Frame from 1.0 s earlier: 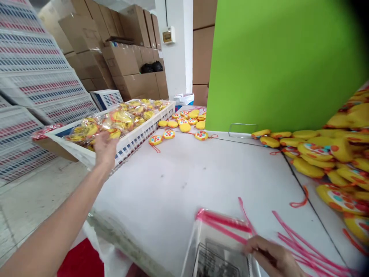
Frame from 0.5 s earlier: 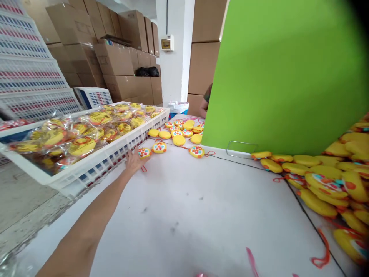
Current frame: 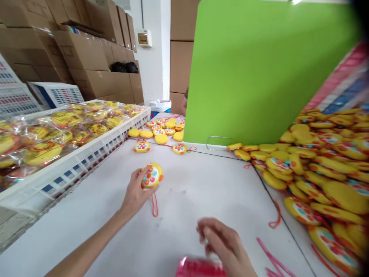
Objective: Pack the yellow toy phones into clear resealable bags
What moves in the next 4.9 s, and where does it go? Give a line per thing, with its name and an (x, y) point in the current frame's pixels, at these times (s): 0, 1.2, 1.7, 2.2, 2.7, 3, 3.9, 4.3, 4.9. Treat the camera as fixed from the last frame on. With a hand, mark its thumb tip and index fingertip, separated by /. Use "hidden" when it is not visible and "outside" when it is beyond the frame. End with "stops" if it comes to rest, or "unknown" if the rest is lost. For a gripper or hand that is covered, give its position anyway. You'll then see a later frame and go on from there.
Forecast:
yellow toy phone with orange strap: (152, 176) outside outside outside outside outside outside outside outside
clear resealable bag with black print: (200, 269) (200, 269) (200, 269) (200, 269) outside outside outside outside outside
left hand: (155, 184)/(150, 167) outside outside outside outside outside outside outside outside
right hand: (205, 218)/(197, 218) outside/(227, 271) outside outside outside outside outside outside outside

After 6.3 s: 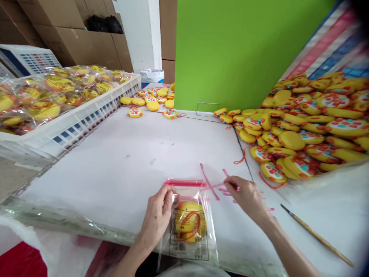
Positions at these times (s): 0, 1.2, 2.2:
left hand: (174, 192)/(177, 196) (165, 194)/(166, 197) unknown
right hand: (229, 184)/(225, 186) (206, 192)/(204, 196) (200, 195)/(199, 197)

